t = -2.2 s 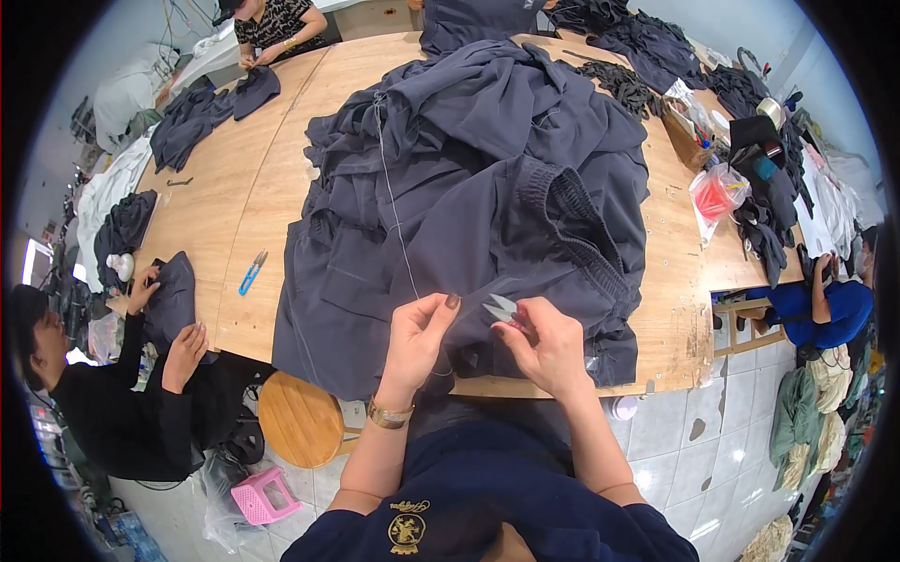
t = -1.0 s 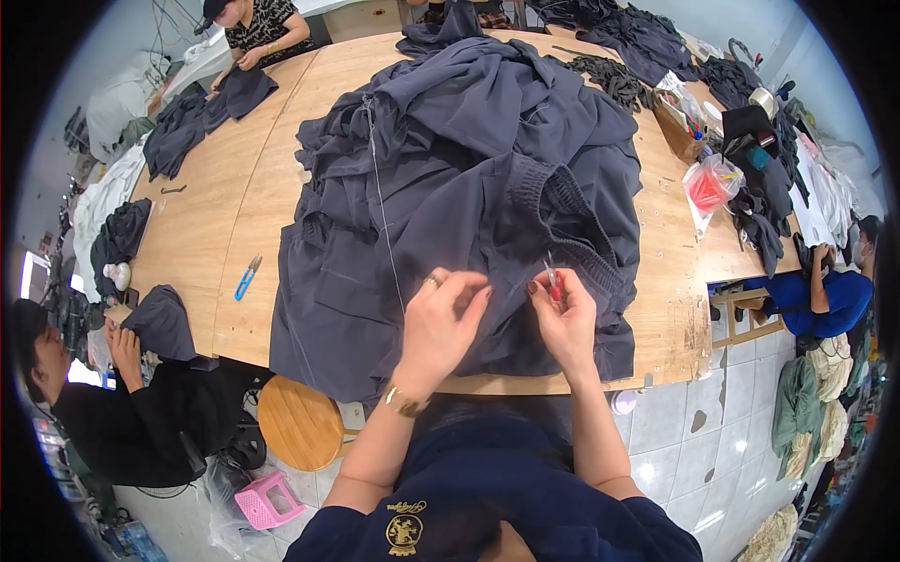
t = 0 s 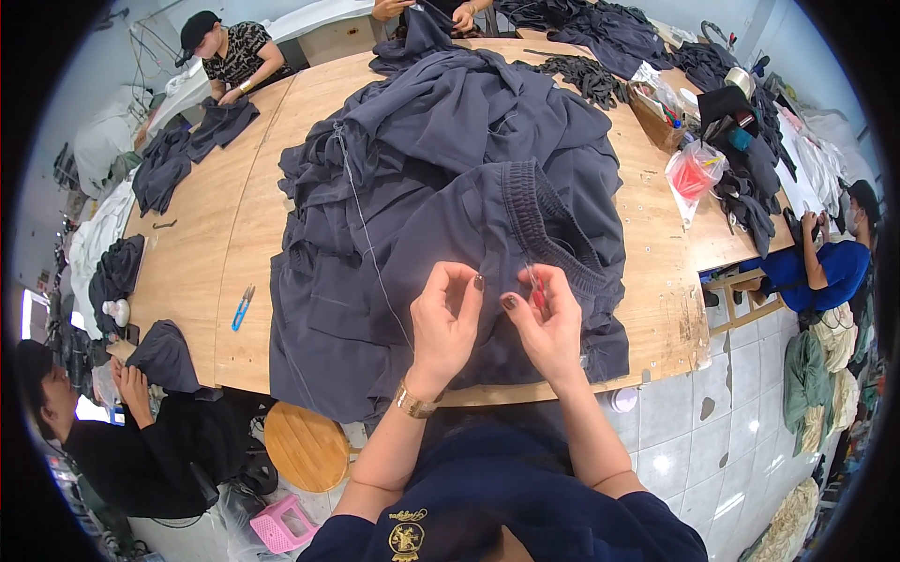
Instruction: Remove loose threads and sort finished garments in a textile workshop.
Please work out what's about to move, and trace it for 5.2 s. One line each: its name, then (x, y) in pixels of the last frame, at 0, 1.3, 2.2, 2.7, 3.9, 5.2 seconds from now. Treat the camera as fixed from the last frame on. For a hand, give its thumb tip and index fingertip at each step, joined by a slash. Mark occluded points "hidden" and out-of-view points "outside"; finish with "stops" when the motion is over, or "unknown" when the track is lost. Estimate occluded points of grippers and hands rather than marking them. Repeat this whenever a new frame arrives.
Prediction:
red-handled thread snips: (537, 291) (521, 301) (547, 277) (564, 219) (528, 263) (553, 264)
dark grey shorts: (489, 264) (495, 272) (493, 275) (480, 282) (494, 283) (490, 291)
left hand: (476, 281)/(473, 279) (483, 290)/(487, 269) (487, 299)/(496, 278) (512, 329)/(506, 308) (482, 265)/(480, 250) (471, 271)/(449, 250)
right hand: (511, 289)/(520, 289) (506, 306)/(529, 306) (530, 282)/(542, 285) (529, 230)/(535, 233) (522, 269)/(529, 269) (528, 278)/(559, 265)

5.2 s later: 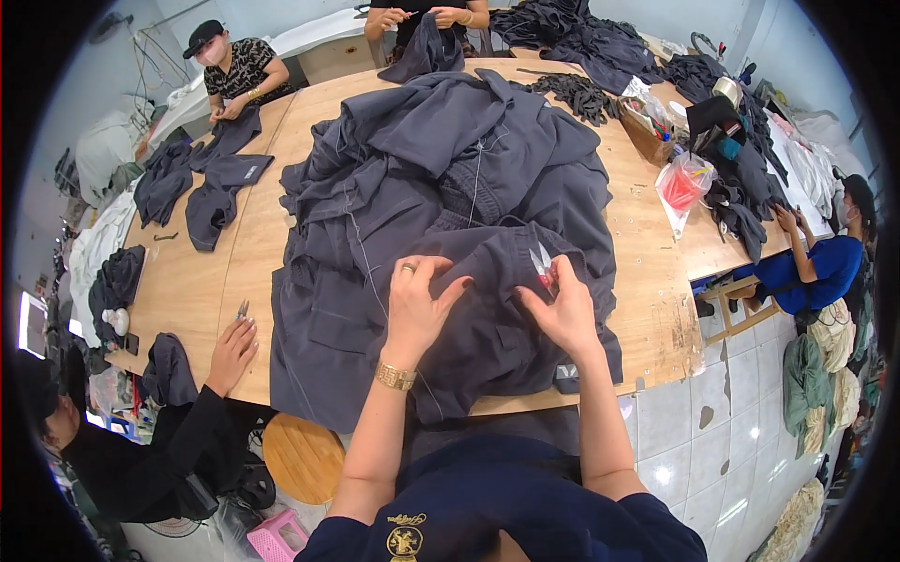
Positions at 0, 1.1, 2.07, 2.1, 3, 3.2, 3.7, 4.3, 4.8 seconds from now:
red-handled thread snips: (546, 274) (650, 268) (542, 200) (537, 212) (517, 288) (516, 287) (520, 289) (513, 292) (517, 298)
dark grey shorts: (485, 302) (523, 329) (424, 231) stops
left hand: (466, 282)/(446, 262) (459, 328)/(463, 325) (507, 468)/(518, 449) (511, 468)/(521, 448) (535, 423)/(518, 413) (533, 403)/(519, 400) (517, 395)/(505, 392) (508, 399)/(497, 393) (518, 409)/(515, 405)
right hand: (522, 289)/(552, 275) (614, 292)/(632, 285) (533, 200)/(552, 205) (528, 211)/(545, 216) (513, 277)/(524, 288) (510, 275)/(522, 286) (514, 275)/(527, 287) (507, 276)/(523, 290) (510, 291)/(517, 299)

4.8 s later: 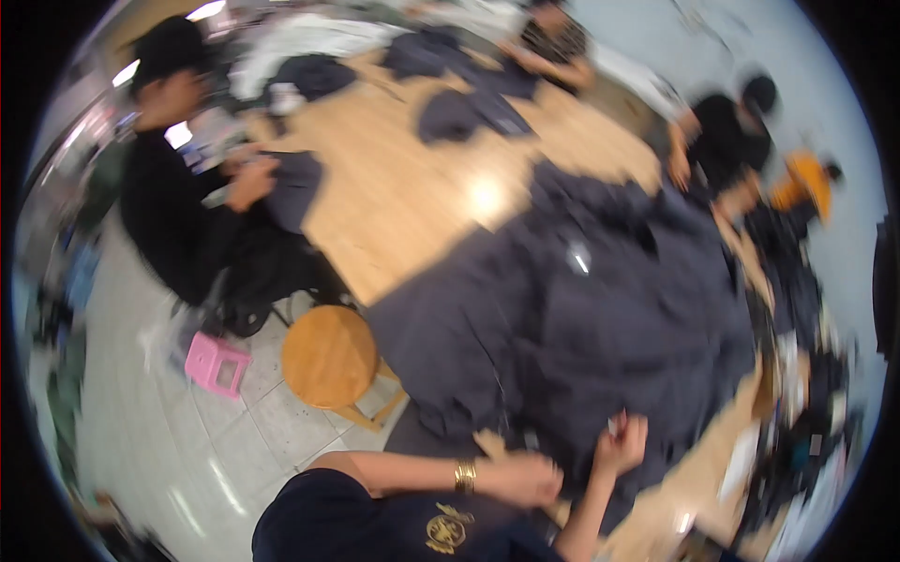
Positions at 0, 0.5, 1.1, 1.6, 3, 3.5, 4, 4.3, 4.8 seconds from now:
red-handled thread snips: (617, 427) (644, 436) (626, 442) (670, 432) (615, 402) (633, 358) (622, 425) (623, 438) (612, 436)
dark grey shorts: (626, 323) (626, 323) (628, 351) (644, 378) (639, 355) (647, 342) (653, 352) stops
left hand: (545, 498)/(542, 493) (504, 350)/(502, 350) (588, 319)/(583, 295) (611, 354)/(649, 333) (563, 385)/(561, 373) (575, 361)/(594, 358) (594, 388)/(613, 395) (585, 376)/(603, 381) (585, 376)/(604, 383)
right hand: (618, 418)/(617, 428) (643, 422)/(635, 443) (613, 421)/(615, 446) (656, 406)/(651, 431) (611, 387)/(615, 361) (617, 356)/(620, 333) (605, 409)/(604, 417) (603, 420)/(600, 425) (597, 429)/(606, 422)

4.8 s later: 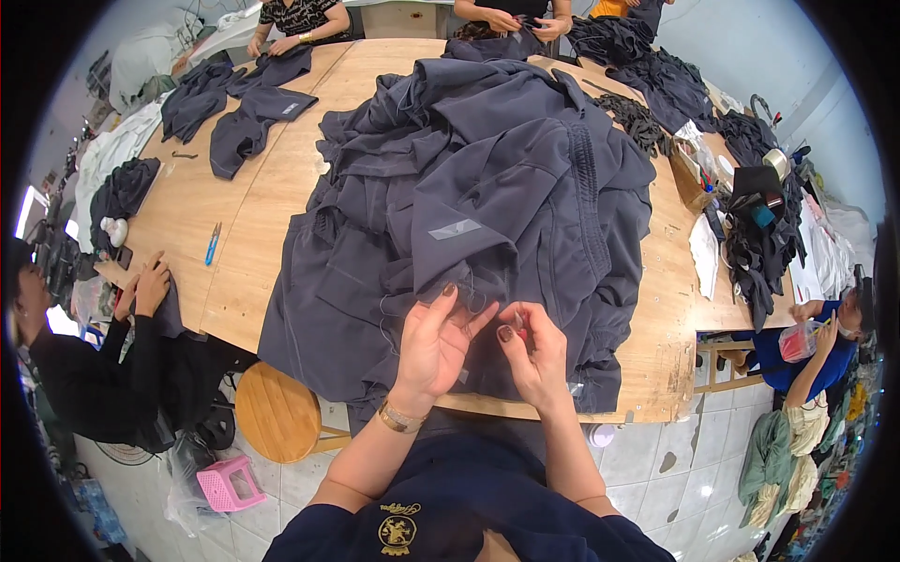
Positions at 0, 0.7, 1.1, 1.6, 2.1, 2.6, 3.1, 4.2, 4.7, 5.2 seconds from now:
red-handled thread snips: (520, 329) (499, 313) (500, 313) (502, 314) (519, 302) (511, 307) (489, 314) (479, 305) stops
left hand: (445, 289)/(467, 284) (455, 300)/(466, 287) (455, 299)/(464, 284) (454, 300)/(467, 291) (451, 301)/(461, 288) (448, 301)/(445, 285) (452, 302)/(446, 285) (447, 302)/(454, 286) (455, 304)/(460, 289) (455, 305)/(461, 291)
right hand: (498, 332)/(505, 318) (492, 324)/(505, 310) (495, 323)/(507, 308) (490, 323)/(505, 310) (491, 301)/(501, 299) (502, 315)/(507, 316) (479, 325)/(495, 312) (469, 317)/(488, 305) (468, 314)/(488, 307) (470, 311)/(490, 315)

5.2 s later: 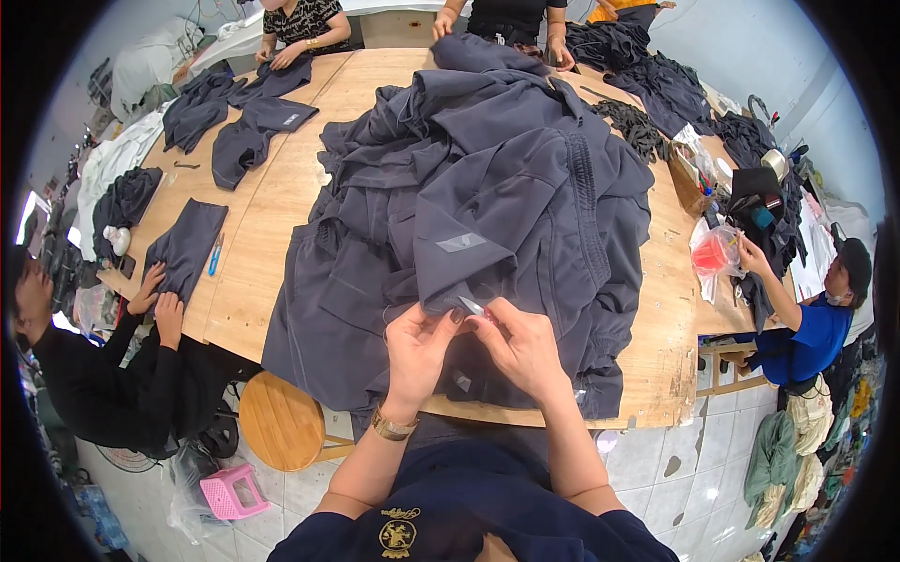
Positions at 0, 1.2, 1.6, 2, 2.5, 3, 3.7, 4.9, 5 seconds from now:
red-handled thread snips: (481, 315) (481, 312) (479, 314) (479, 314) (507, 304) (501, 306) (486, 314) (496, 313) (508, 310)
left hand: (457, 314)/(463, 300) (447, 310)/(447, 295) (447, 311)/(448, 295) (451, 311)/(450, 296) (447, 307)/(447, 292) (446, 306)/(447, 290) (450, 307)/(451, 294) (445, 307)/(458, 291) (447, 307)/(458, 290)
right hand: (472, 320)/(492, 324) (470, 322)/(493, 318) (470, 323)/(494, 317) (469, 322)/(494, 322) (484, 310)/(494, 306) (491, 313)/(499, 312) (478, 322)/(492, 320) (478, 313)/(487, 296) (485, 307)/(489, 298)

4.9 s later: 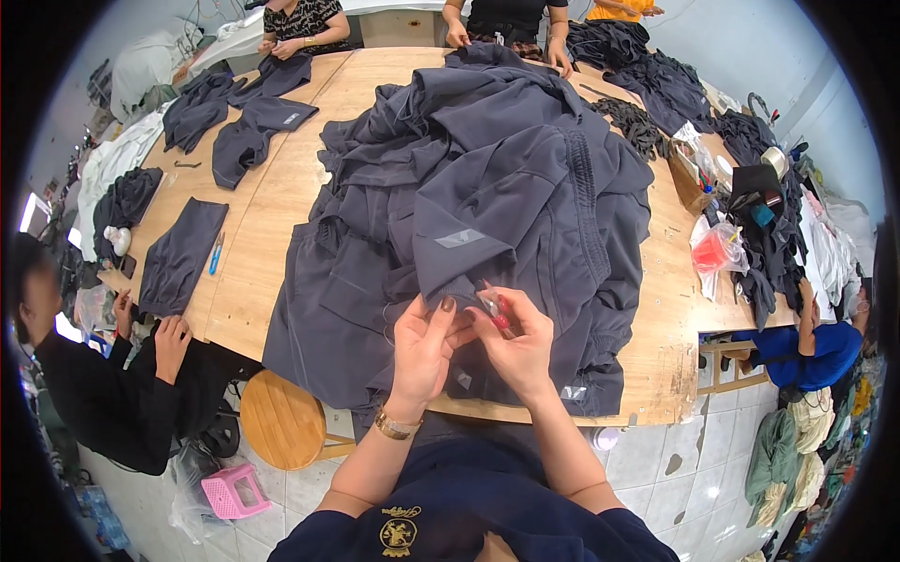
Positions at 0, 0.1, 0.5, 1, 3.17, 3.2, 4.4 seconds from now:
red-handled thread snips: (496, 309) (509, 307) (514, 313) (496, 319) (590, 310) (583, 314) (522, 312)
dark grey shorts: (508, 225) (509, 225) (508, 224) (510, 226) (531, 250) stops
left hand: (446, 303)/(459, 288) (448, 304)/(459, 287) (446, 302)/(456, 290) (444, 304)/(457, 291) (478, 268)/(475, 271) (479, 269)/(476, 269) (487, 277)/(479, 257)
right hand: (479, 310)/(488, 292) (486, 303)/(489, 295) (489, 318)/(507, 314) (477, 323)/(499, 322) (566, 303)/(581, 311) (558, 306)/(573, 312) (505, 319)/(529, 322)

